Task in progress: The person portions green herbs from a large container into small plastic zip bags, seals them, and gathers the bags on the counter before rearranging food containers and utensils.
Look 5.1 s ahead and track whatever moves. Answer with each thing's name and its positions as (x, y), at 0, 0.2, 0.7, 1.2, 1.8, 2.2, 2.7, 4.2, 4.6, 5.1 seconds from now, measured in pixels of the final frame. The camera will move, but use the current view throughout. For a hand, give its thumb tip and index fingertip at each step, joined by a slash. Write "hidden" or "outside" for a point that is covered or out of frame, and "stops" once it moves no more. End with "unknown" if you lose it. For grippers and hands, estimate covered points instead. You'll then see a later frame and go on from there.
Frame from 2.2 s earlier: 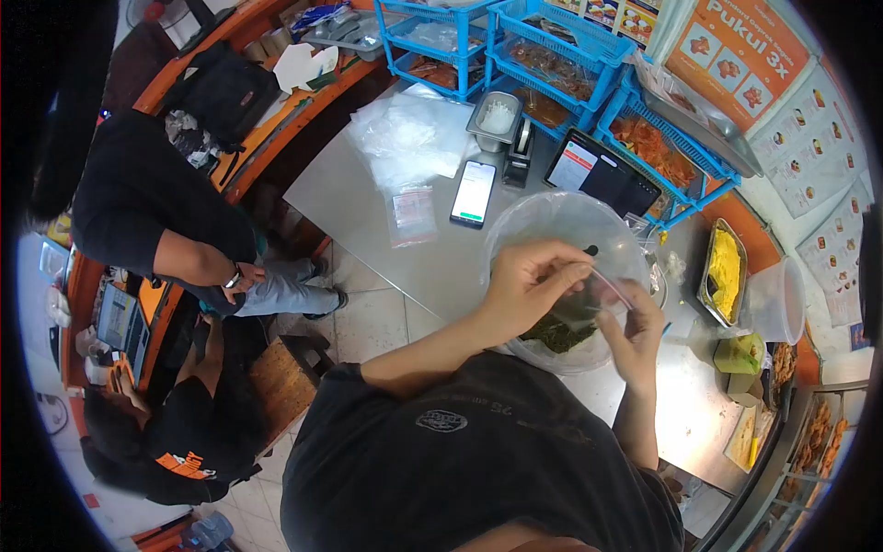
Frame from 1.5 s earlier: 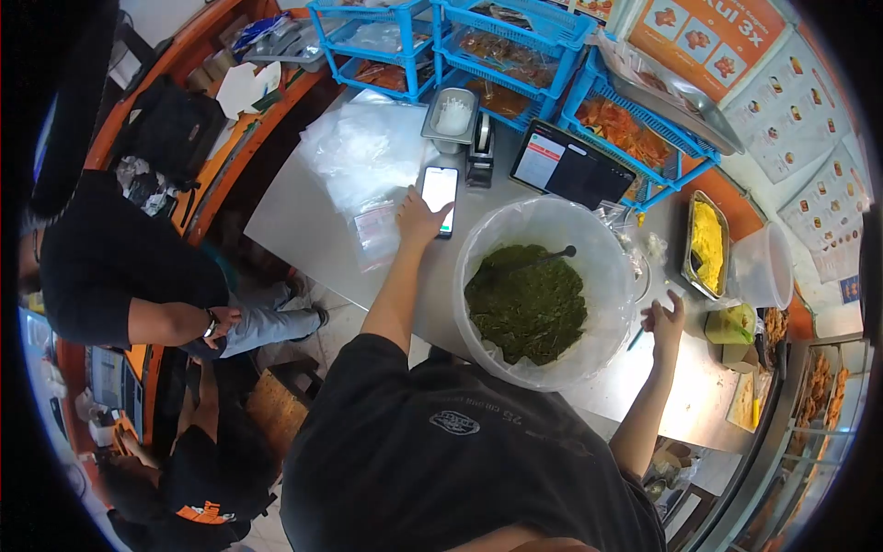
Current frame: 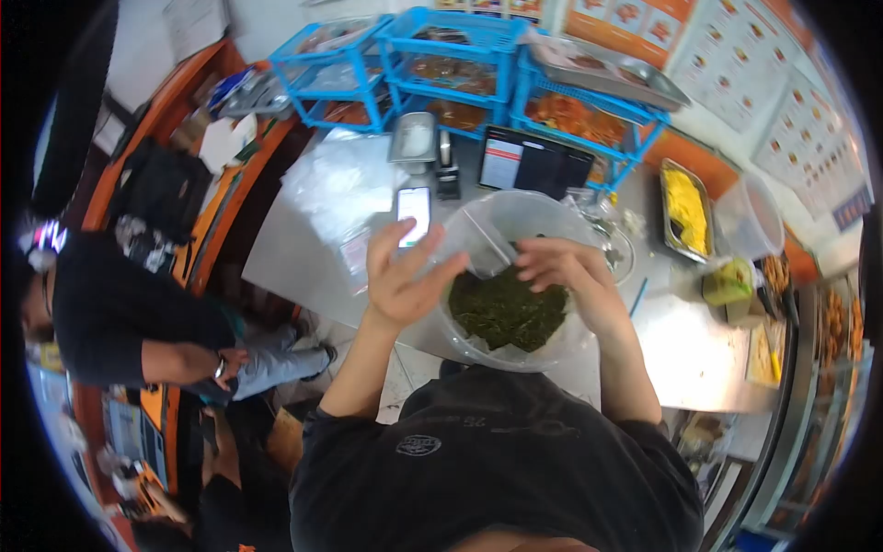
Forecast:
small clear zip bag (second): (479, 244) (524, 260) (575, 282) (570, 290) (544, 299) (477, 289) (356, 287) (412, 293) (469, 261) (514, 278)
black spoon: (528, 245) (528, 245) (528, 245) (528, 245) (528, 245) (528, 245) hidden (478, 282) (546, 251) (580, 262)
left hand: (449, 259)/(458, 257) (493, 279)/(507, 275) (548, 303)/(539, 310) (551, 312)/(539, 318) (551, 318)/(541, 270) (493, 291)/(465, 254) (383, 295)/(354, 257) (423, 308)/(421, 267) (485, 276)/(473, 226) (536, 277)/(540, 243)
right hand: (551, 256)/(527, 246) (542, 270)/(535, 271) (566, 318)/(571, 317) (563, 331)/(571, 331) (565, 300)/(575, 288) (518, 307)/(520, 301) (498, 284)/(500, 277) (485, 288)/(480, 290) (564, 252)/(550, 257) (582, 268)/(572, 257)

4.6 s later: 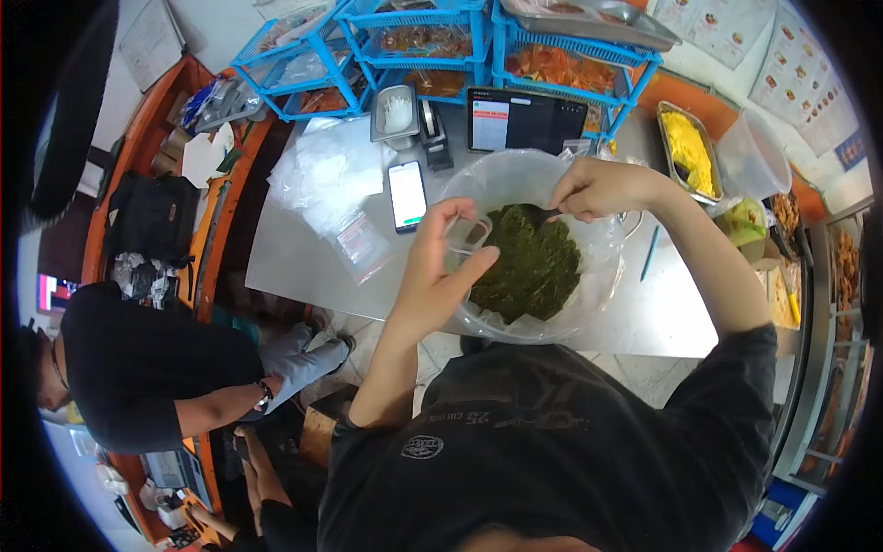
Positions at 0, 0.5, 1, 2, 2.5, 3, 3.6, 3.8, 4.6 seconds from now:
small clear zip bag (second): (466, 237) (519, 247) (503, 247) (527, 261) (545, 273) (548, 262) hidden hidden hidden
small clear zip bag (third): hidden hidden hidden hidden hidden hidden hidden (360, 242) (518, 226)
black spoon: (550, 213) (589, 222) (565, 251) hidden hidden hidden hidden hidden hidden
left hand: (487, 252)/(465, 199) (542, 244)/(543, 205) (523, 261)/(496, 205) (504, 248)/(506, 235) (516, 252)/(519, 245) (511, 244)/(511, 236) (366, 245)/(362, 239) (361, 245)/(358, 239) (448, 243)/(444, 241)
right hand: (570, 213)/(555, 219) (592, 229)/(579, 218) (561, 255)/(553, 240) (553, 255)/(553, 243) (551, 260)/(551, 258) (576, 259)/(577, 251) (633, 174)/(636, 148) (627, 180)/(624, 160) (552, 233)/(546, 234)

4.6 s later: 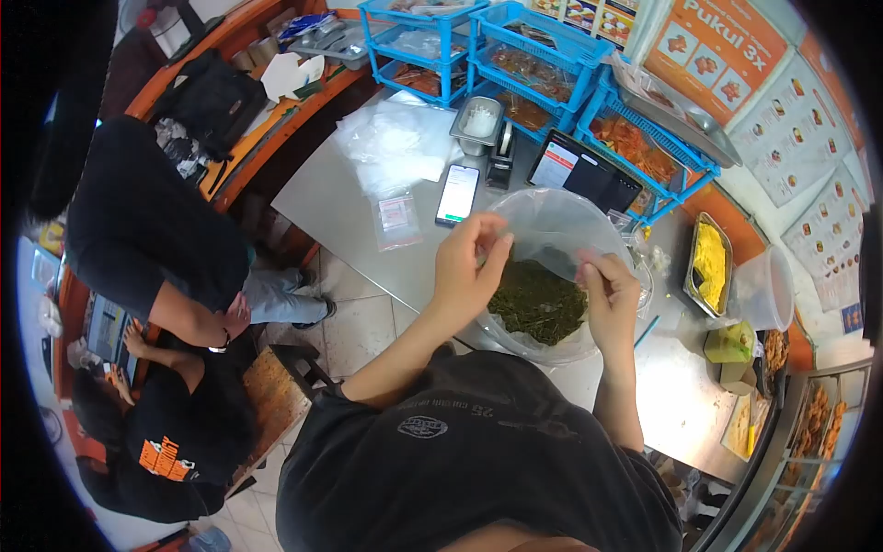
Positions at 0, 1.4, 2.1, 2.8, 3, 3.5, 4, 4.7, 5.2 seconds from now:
small clear zip bag (third): (549, 258) (548, 283) (420, 247) (411, 283) (447, 311) (436, 305) (428, 258) (530, 269) (527, 248)
black spoon: hidden hidden hidden (547, 258) (545, 257) (539, 257) (532, 256) (614, 262) (592, 282)
left hand: (508, 233)/(502, 231) (553, 305)/(545, 260) (481, 252)/(448, 199) (440, 274)/(434, 225) (466, 301)/(481, 256) (460, 294)/(479, 251) (471, 258)/(472, 203) (567, 262)/(574, 235) (548, 263)/(540, 213)
right hand: (587, 265)/(581, 265) (576, 283)/(580, 283) (542, 253)/(543, 251) (527, 268)/(525, 265) (517, 275)/(516, 273) (512, 275)/(515, 272) (542, 260)/(530, 266) (612, 267)/(604, 249) (595, 294)/(589, 276)

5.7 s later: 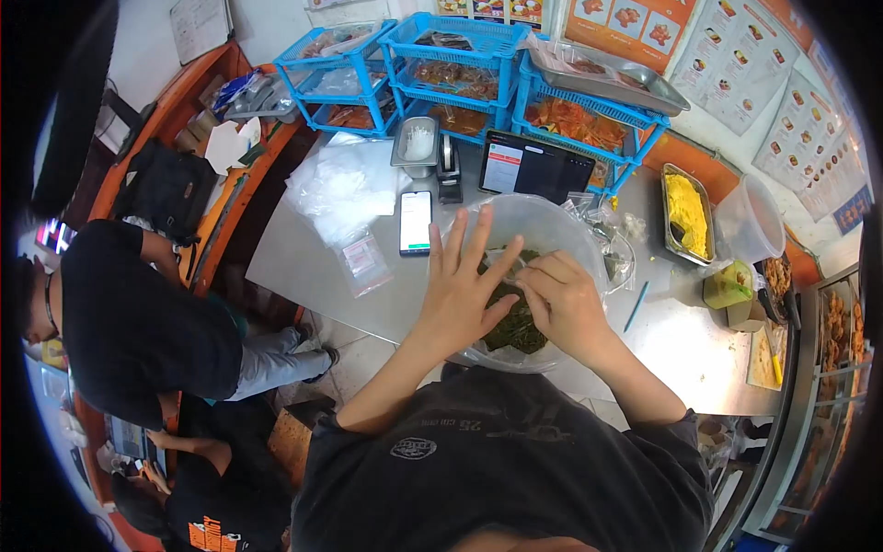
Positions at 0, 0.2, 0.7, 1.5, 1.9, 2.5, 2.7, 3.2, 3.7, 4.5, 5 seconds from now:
small clear zip bag (fourth): hidden hidden hidden hidden (351, 250) (415, 211) (486, 264) (525, 287) (525, 336) (506, 282) (474, 279)
left hand: (510, 296)/(512, 234) (511, 293)/(507, 230) (485, 260)/(485, 252) (479, 266)/(484, 260) (366, 254)/(361, 250) (389, 216)/(402, 223) (457, 246)/(467, 257) (530, 307)/(515, 318) (517, 336)/(503, 339) (509, 304)/(493, 256) (515, 314)/(477, 254)
right hand: (530, 288)/(526, 280) (533, 285)/(527, 275) (534, 281)/(537, 274) (553, 288)/(555, 280) (611, 227)/(611, 218) (530, 257)/(534, 226) (507, 267)/(506, 267) (537, 306)/(534, 311) (527, 351)/(533, 358) (505, 312)/(502, 297) (478, 317)/(486, 311)

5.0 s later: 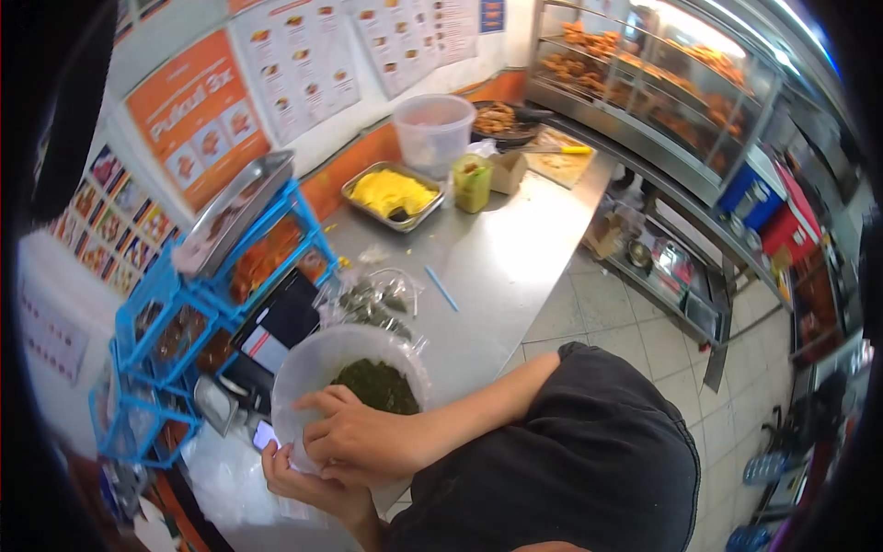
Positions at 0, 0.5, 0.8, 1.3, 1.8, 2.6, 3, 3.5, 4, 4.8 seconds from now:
small clear zip bag (fourth): (304, 461) (316, 437) (317, 441) (319, 441) (351, 476) (551, 147) (567, 122) (590, 118) (576, 129) (525, 268)
sliding glass display case door: (694, 91) (694, 91) (694, 91) (694, 91) (694, 91) (686, 91) (683, 88) (669, 70) (654, 50) (624, 64)
left hand: (339, 449)/(286, 449) (355, 421)/(297, 424) (355, 419)/(298, 423) (348, 417)/(297, 421) (390, 462)/(322, 444) (561, 138)/(538, 136) (579, 120)/(556, 112) (606, 120)/(580, 111) (593, 128)/(562, 120) (538, 255)/(514, 250)
right hand: (334, 474)/(331, 466) (353, 451)/(351, 444) (352, 467)/(354, 451) (353, 469)/(350, 450) (382, 347)/(374, 296) (709, 137)/(720, 142) (708, 131)/(721, 140) (674, 110)/(689, 113) (643, 93)/(660, 98) (571, 201)/(558, 184)

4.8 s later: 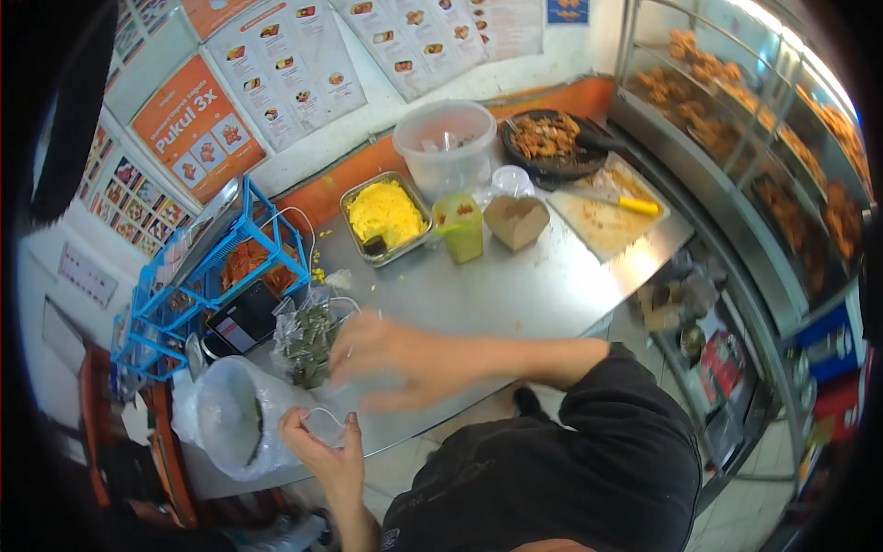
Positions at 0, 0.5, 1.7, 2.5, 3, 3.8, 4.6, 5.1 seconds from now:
small clear zip bag (fourth): (323, 428) (235, 466) (176, 458) (174, 475) (181, 505) (204, 479) (199, 486) (192, 484)
black spoon: hidden hidden hidden (187, 467) (241, 453) (244, 407) (248, 434) (232, 425)
left hand: (349, 422)/(304, 412) (258, 460)/(230, 452) (184, 453)/(166, 443) (182, 466)/(160, 462) (185, 497)/(173, 494) (214, 483)/(197, 461) (208, 486)/(192, 469) (202, 483)/(183, 468)
right hand: (370, 405)/(345, 383) (254, 487)/(252, 479) (228, 440)/(229, 434) (195, 418)/(178, 405) (247, 457)/(264, 452) (263, 418)/(266, 414) (259, 434)/(265, 436) (243, 418)/(249, 422)

